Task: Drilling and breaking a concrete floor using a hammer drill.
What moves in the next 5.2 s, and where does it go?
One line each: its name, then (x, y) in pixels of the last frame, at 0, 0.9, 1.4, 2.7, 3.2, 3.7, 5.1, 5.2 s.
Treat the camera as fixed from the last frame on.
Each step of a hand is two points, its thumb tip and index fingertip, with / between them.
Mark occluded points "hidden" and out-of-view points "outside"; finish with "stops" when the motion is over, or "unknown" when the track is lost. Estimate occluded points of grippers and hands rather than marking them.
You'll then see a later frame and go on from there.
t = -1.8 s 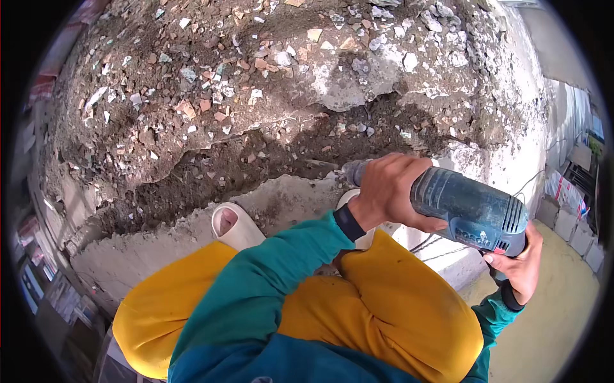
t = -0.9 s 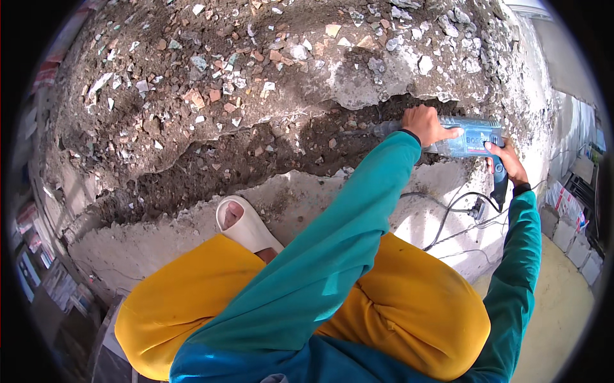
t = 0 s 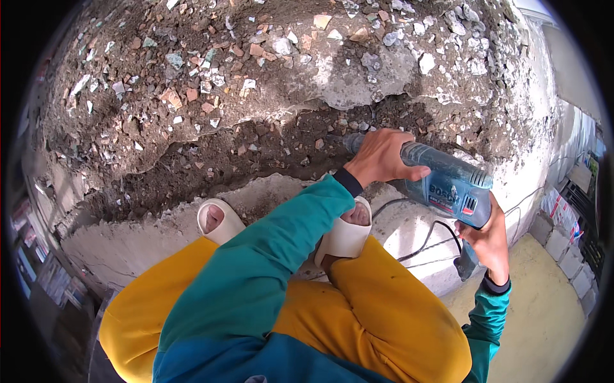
blue corded Bosch hammer drill: (437, 179) (425, 135) (173, 154) (179, 164) (184, 150) (430, 217) (196, 166) (223, 159)
left hand: (429, 173)/(408, 149) (415, 206)/(347, 96) (178, 176)/(183, 130) (193, 179)/(221, 163) (197, 161)/(218, 129) (424, 230)/(399, 151) (201, 195)/(212, 147) (225, 189)/(234, 141)
right hand: (462, 222)/(468, 195) (536, 215)/(561, 69) (134, 216)/(142, 184) (151, 190)/(145, 161) (160, 172)/(152, 146) (485, 305)/(501, 246) (179, 158)/(173, 149) (221, 155)/(193, 139)

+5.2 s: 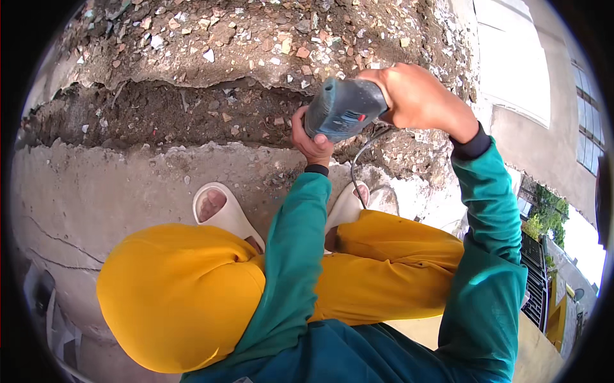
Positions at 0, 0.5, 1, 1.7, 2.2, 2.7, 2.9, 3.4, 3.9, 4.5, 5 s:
blue corded Bosch hammer drill: (338, 110) (394, 131) (352, 77) (233, 89) (395, 120) (453, 125) (365, 77) (269, 59) (262, 71) (259, 91) (316, 116)
left hand: (315, 135)/(303, 107) (388, 142)/(362, 110) (330, 102)/(312, 74) (219, 113)/(231, 97) (386, 120)/(364, 99) (444, 134)/(411, 89) (336, 100)/(318, 68) (248, 85)/(255, 72) (233, 95)/(241, 77) (244, 111)/(249, 88) (282, 133)/(285, 97)
right hand: (387, 105)/(360, 84) (454, 152)/(439, 112) (410, 92)/(385, 48) (247, 73)/(240, 60) (434, 147)/(425, 117) (502, 165)/(502, 122) (420, 93)/(402, 55) (314, 44)/(308, 30) outside/(256, 18) (296, 74)/(283, 64) (360, 121)/(342, 102)

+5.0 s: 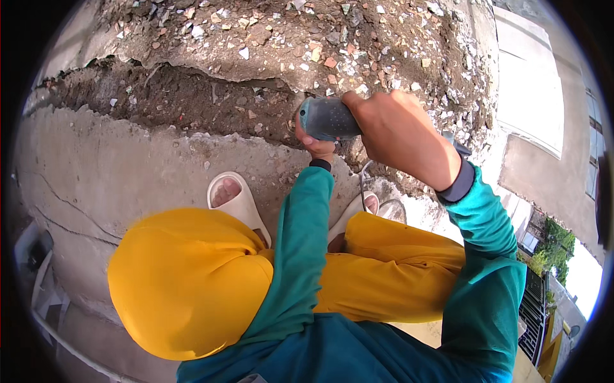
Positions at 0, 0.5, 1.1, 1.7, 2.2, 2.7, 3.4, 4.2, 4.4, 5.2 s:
blue corded Bosch hammer drill: (324, 119) (361, 87) (430, 204) (418, 195) (423, 172) (416, 179) (410, 168) (416, 169) (410, 162) (408, 161)
left hand: (291, 134)/(297, 101) (309, 112)/(316, 75) (428, 194)/(416, 178) (416, 180)/(402, 168) (420, 153)/(404, 151) (414, 159)/(398, 156) (400, 142)/(391, 141) (399, 147)/(395, 138) (388, 140)/(386, 132) (388, 137)/(389, 131)
right hand: (365, 124)/(349, 105) (428, 105)/(409, 65) (443, 236)/(449, 220) (427, 219)/(432, 205) (436, 188)/(438, 188) (427, 196)/(430, 198) (424, 194)/(433, 182) (437, 204)/(438, 176) (425, 196)/(431, 170) (434, 198)/(437, 169)

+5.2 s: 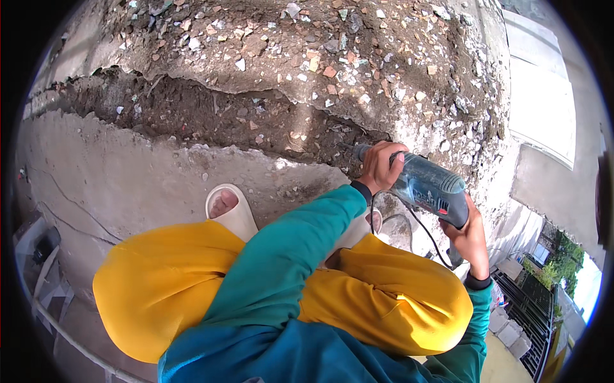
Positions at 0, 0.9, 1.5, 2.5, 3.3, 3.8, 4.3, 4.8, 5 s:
blue corded Bosch hammer drill: (422, 184) (432, 198) (438, 192) (428, 199) (427, 194) (428, 197) (429, 190) (425, 188) (423, 186)
left hand: (403, 157)/(405, 150) (432, 175)/(419, 173) (424, 168)/(420, 162) (422, 170)/(412, 169) (419, 162)/(412, 164) (417, 164)/(411, 164) (392, 164)/(397, 170) (384, 153)/(395, 159) (381, 152)/(396, 157)
right hand: (445, 224)/(451, 193) (443, 229)/(443, 220) (450, 228)/(455, 208) (437, 224)/(442, 213) (447, 236)/(449, 208) (442, 234)/(444, 213) (438, 234)/(434, 225) (442, 237)/(441, 230) (441, 235)/(441, 230)

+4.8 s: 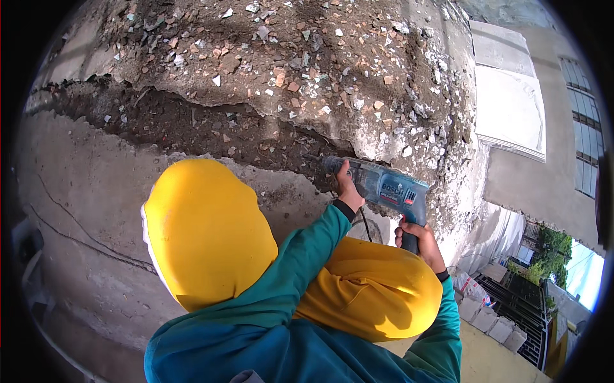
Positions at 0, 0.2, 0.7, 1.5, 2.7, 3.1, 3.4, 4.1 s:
blue corded Bosch hammer drill: (386, 187) (384, 185) (389, 185) (384, 192) (368, 176) (349, 158) (376, 180) (359, 170)
left hand: (346, 160)/(358, 166) (343, 159)/(358, 163) (342, 161)/(364, 161) (342, 165)/(361, 167) (322, 159)/(350, 153) (310, 154)/(338, 145) (330, 163)/(354, 158) (316, 152)/(342, 142)
right hand: (405, 227)/(403, 222) (404, 226)/(403, 221) (409, 225)/(404, 219) (402, 226)/(398, 223) (394, 217)/(394, 213) (381, 197)/(387, 193) (398, 223)/(397, 217) (391, 205)/(392, 202)

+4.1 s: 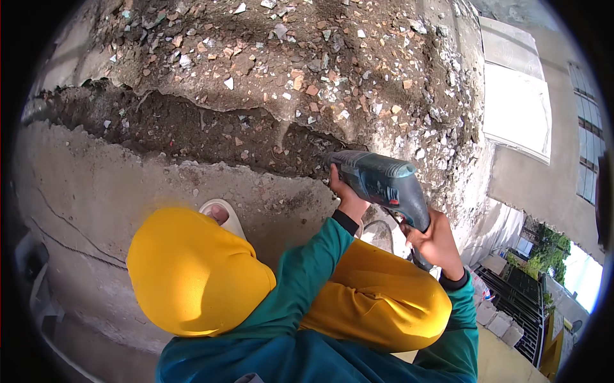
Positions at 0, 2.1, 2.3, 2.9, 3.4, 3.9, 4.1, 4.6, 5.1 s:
blue corded Bosch hammer drill: (378, 179) (413, 203) (413, 205) (427, 206) (413, 173) (412, 211) (416, 205) (305, 114) (283, 126)
left hand: (331, 156)/(358, 145) (366, 169)/(376, 179) (368, 168)/(373, 178) (379, 159)/(394, 168) (367, 142)/(383, 147) (359, 167)/(383, 170) (357, 162)/(377, 165) (289, 126)/(307, 110) (287, 134)/(308, 119)
right hand: (412, 221)/(412, 216) (433, 235)/(435, 234) (431, 236)/(432, 237) (447, 256)/(451, 252) (439, 211)/(441, 202) (446, 255)/(447, 246) (456, 247)/(455, 234) (340, 120)/(333, 98) (314, 119)/(323, 116)

